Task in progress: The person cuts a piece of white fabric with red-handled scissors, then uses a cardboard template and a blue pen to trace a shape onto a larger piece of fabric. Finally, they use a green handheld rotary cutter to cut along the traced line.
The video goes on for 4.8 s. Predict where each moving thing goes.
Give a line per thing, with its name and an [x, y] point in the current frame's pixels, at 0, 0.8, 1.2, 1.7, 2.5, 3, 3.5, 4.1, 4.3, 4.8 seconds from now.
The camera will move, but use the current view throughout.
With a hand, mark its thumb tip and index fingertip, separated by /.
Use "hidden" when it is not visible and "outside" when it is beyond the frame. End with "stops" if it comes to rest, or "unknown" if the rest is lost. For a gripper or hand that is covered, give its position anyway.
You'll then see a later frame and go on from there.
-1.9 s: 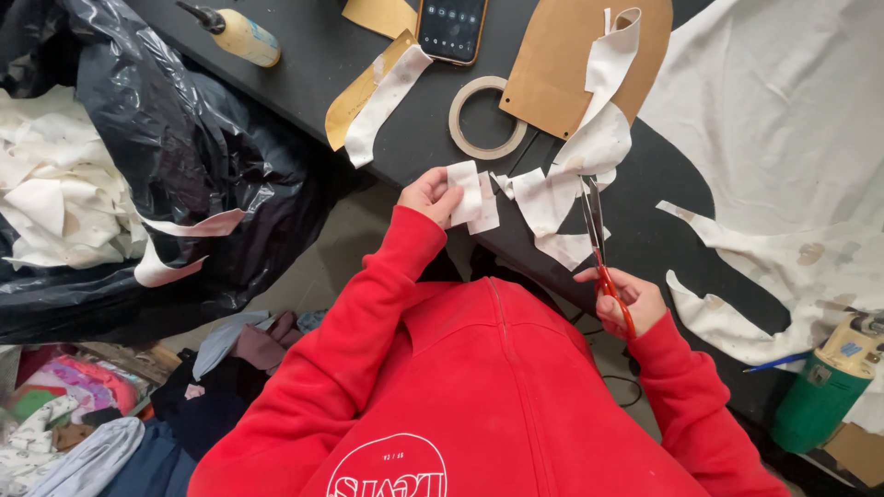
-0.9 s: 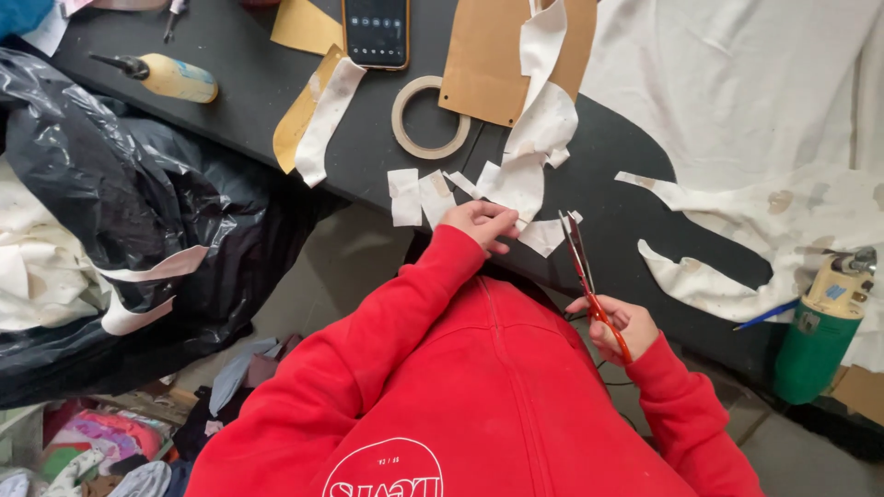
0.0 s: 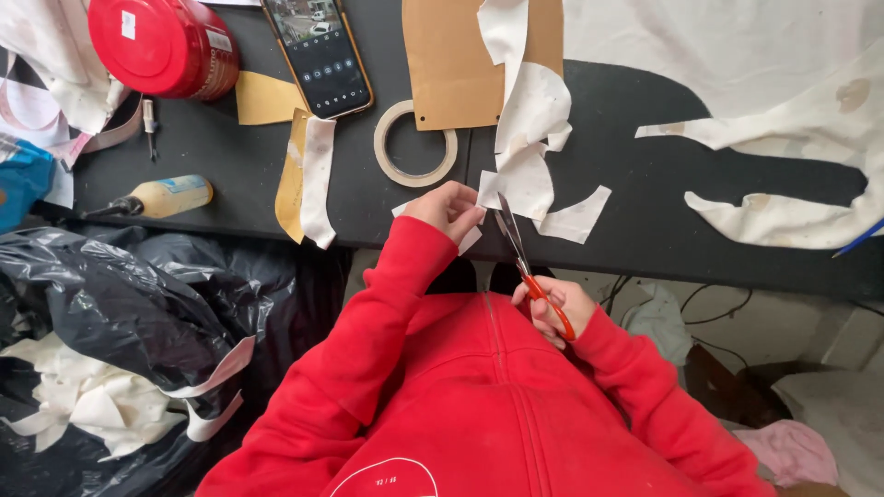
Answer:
red-handled scissors: [524, 265] [522, 234] [516, 221] [562, 260] [569, 278] [557, 274] [571, 262] [574, 252] [571, 251] [573, 243]
long white fabric scrap with rounded lobe: [535, 104] [535, 104] [535, 104] [535, 104] [535, 104] [539, 119] [544, 121] [550, 122] [549, 121] [542, 125]
tiny white fabric scrap: [489, 191] [472, 209] [463, 199] [136, 246] hidden hidden hidden hidden hidden hidden
left hand: [479, 213]/[473, 200] [473, 214]/[429, 149] [466, 211]/[407, 143] [108, 271]/outside [505, 185]/[485, 154] [522, 190]/[506, 188] [537, 203]/[529, 194] [541, 198]/[534, 185] [544, 201]/[535, 186] [550, 210]/[537, 190]
right hand: [536, 301]/[518, 302] [531, 279]/[522, 254] [537, 268]/[524, 243] [584, 307]/[564, 283] [578, 316]/[574, 310] [581, 314]/[539, 301] [564, 298]/[548, 281] [555, 284]/[558, 275] [553, 285]/[555, 276] [553, 275]/[555, 267]

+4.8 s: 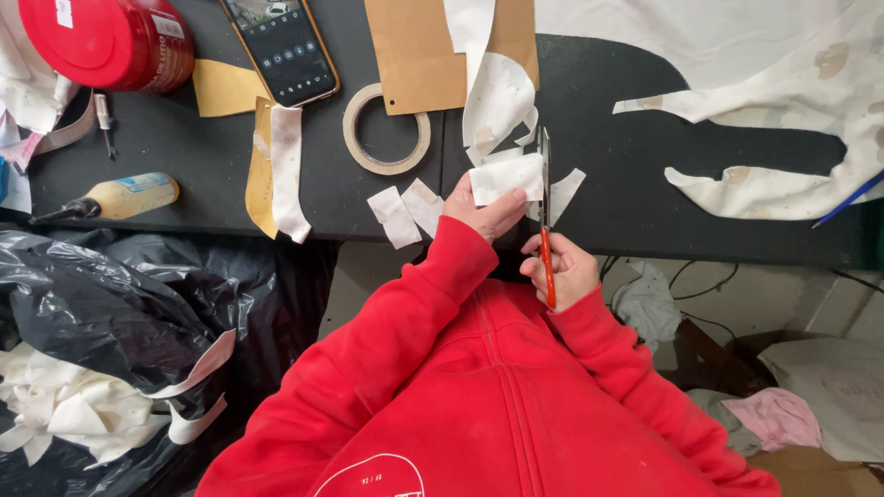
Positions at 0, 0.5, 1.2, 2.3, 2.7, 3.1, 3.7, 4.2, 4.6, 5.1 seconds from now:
red-handled scissors: [544, 224] [542, 240] [539, 234] [526, 222] [523, 219] [513, 208] [495, 202] [485, 196] [491, 206] [463, 204]
long white fabric scrap with rounded lobe: [499, 99] [487, 91] [472, 85] [455, 93] [450, 92] [441, 97] [424, 96] stops
small white fabric strip: hidden hidden hidden hidden [469, 189] [466, 191] [460, 211] [431, 218] stops
left hand: [517, 191]/[504, 170] [496, 195]/[490, 177] [483, 211]/[479, 180] [484, 213]/[475, 180] [484, 215]/[473, 178] [483, 220]/[474, 179] [474, 240]/[466, 194] [435, 251]/[422, 198] [431, 254]/[412, 194] [436, 245]/[412, 186]
right hand: [524, 258]/[527, 250] [535, 288]/[532, 275] [547, 283]/[541, 257] [529, 275]/[530, 246] [526, 270]/[524, 241] [513, 260]/[514, 232] [502, 250]/[491, 215] [499, 248]/[483, 221] [498, 245]/[488, 232] [468, 252]/[466, 233]

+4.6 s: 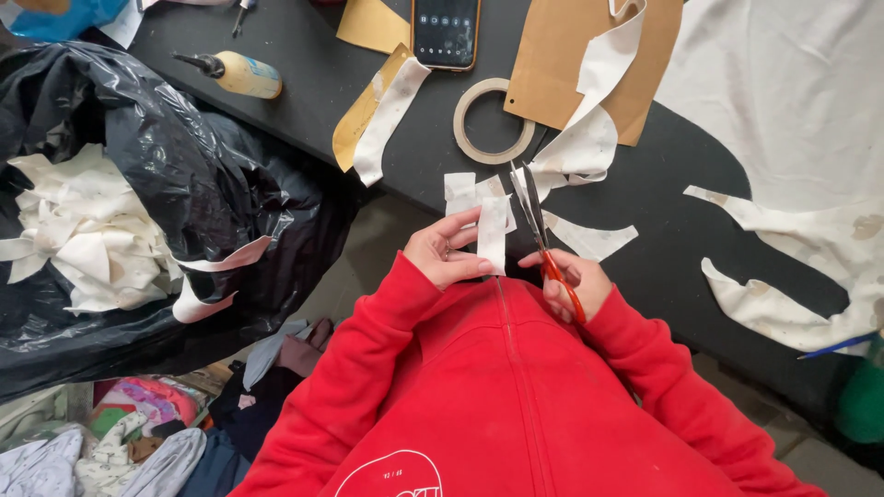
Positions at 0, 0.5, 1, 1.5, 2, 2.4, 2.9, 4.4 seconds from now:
red-handled scissors: [543, 246] [520, 234] [524, 235] [526, 233] [651, 213] [713, 234] [667, 248] [700, 272]
long white fabric scrap with rounded lobe: [583, 142] [583, 142] [583, 142] [583, 142] [583, 142] [583, 142] [601, 124] [656, 188]
small white fabric strip: [492, 235] [501, 233] [504, 232] [507, 228] [459, 196] [454, 178] stops
left hand: [485, 265]/[485, 208] [495, 259]/[491, 202] [500, 251]/[499, 201] [505, 244]/[503, 198] [455, 215]/[446, 159] [441, 227]/[426, 180] [576, 126]/[559, 113] [556, 207]/[552, 182]
right hand: [541, 281]/[526, 266] [513, 276]/[507, 259] [507, 282]/[518, 248] [500, 284]/[525, 235] [625, 251]/[619, 224] [681, 256]/[673, 244] [635, 282]/[640, 255] [664, 297]/[661, 286]

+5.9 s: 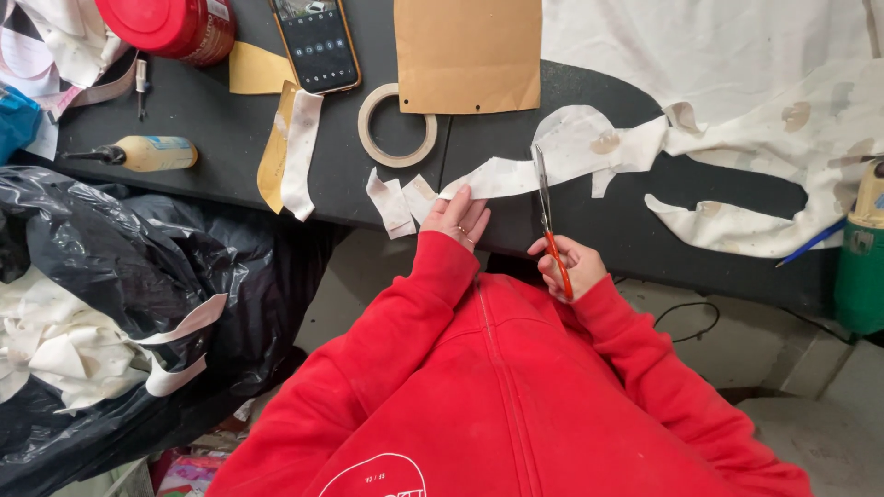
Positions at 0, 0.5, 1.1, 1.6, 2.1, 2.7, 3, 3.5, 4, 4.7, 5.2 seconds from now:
red-handled scissors: [548, 229] [547, 221] [543, 224] [543, 219] [542, 220] [543, 202] [542, 205] [576, 249] [541, 293] [531, 287] [530, 280]
tapered white fabric piece: hidden hidden hidden hidden hidden [495, 177] [484, 184] [502, 183] [503, 186] stops
left hand: [462, 191]/[468, 189] [465, 194]/[468, 186] [466, 195]/[469, 186] [464, 197]/[468, 189] [463, 196]/[467, 188] [463, 195]/[468, 186] [467, 198]/[467, 189] [492, 158]/[495, 131] [469, 232]/[462, 228] [498, 237]/[501, 232] [496, 234]/[499, 229]
right hand: [539, 256]/[534, 253] [535, 249]/[535, 247] [536, 249]/[527, 248] [536, 245]/[530, 245] [527, 252]/[529, 248] [531, 229]/[528, 225] [531, 235]/[529, 231] [569, 287]/[564, 271] [553, 335]/[533, 315] [517, 321]/[518, 303] [517, 314]/[520, 303]

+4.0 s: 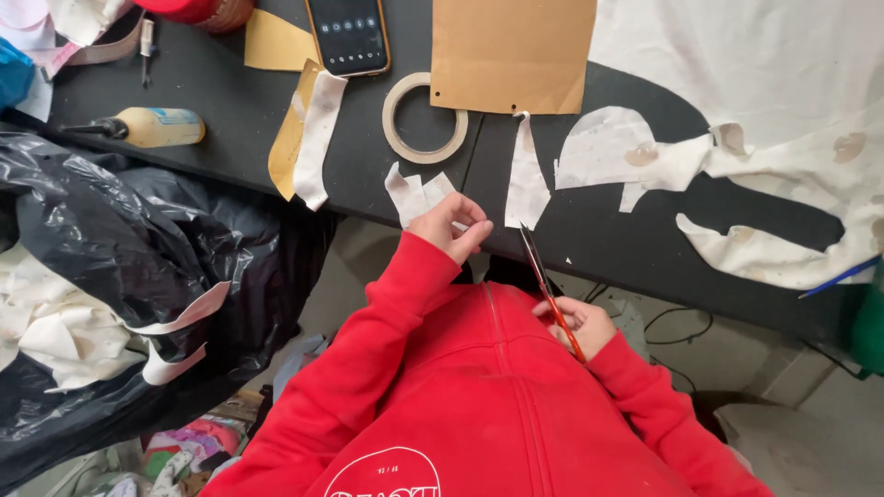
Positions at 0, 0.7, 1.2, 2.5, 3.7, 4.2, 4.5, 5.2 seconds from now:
red-handled scissors: [547, 290] [539, 284] [539, 277] [536, 269] [539, 254] [536, 247] [538, 247] [546, 290]
tapered white fabric piece: [526, 179] [521, 191] [522, 186] [515, 185] [514, 184] [513, 192] [514, 193] [514, 203]
left hand: [486, 225]/[479, 220] [515, 232]/[516, 226] [513, 229]/[515, 223] [512, 213]/[512, 203] [512, 211]/[511, 192] [513, 210]/[510, 190] [514, 208]/[511, 189] [504, 213]/[509, 197]
right hand: [557, 333]/[537, 312] [523, 318]/[524, 299] [523, 311]/[526, 299] [525, 304]/[524, 290] [521, 290]/[526, 275] [514, 288]/[524, 264] [520, 285]/[525, 270] [563, 328]/[533, 312]

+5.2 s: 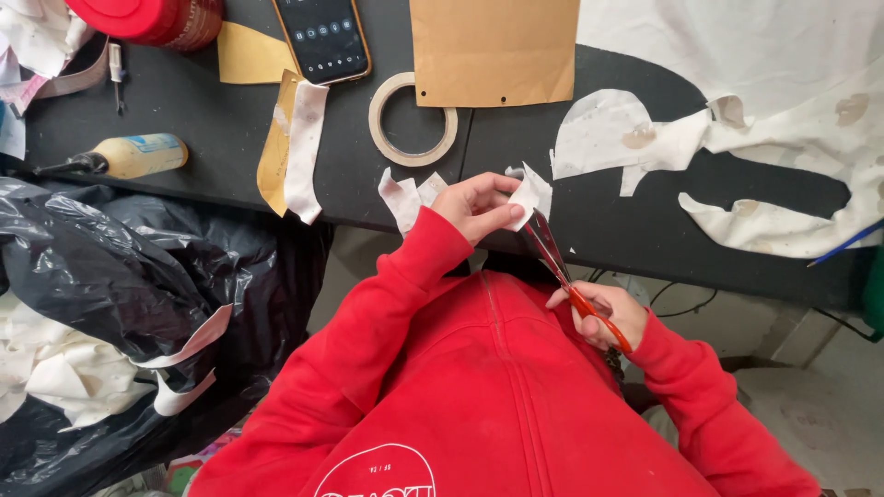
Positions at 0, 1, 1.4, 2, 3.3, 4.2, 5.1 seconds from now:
red-handled scissors: [566, 283] [549, 262] [552, 255] [684, 217] [668, 218] [669, 137] [668, 164]
tapered white fabric piece: [529, 197] [516, 226] [514, 244] hidden hidden hidden hidden
left hand: [518, 208]/[522, 190] [514, 226]/[500, 179] [513, 243]/[498, 186] [495, 192]/[485, 161] [451, 246]/[429, 233] [328, 183]/[316, 175] [408, 137]/[410, 113]
right hand: [589, 323]/[554, 305] [547, 319]/[550, 289] [554, 309]/[549, 278] [649, 269]/[652, 236] [657, 265]/[646, 239] [654, 182]/[677, 156] [648, 219]/[677, 197]

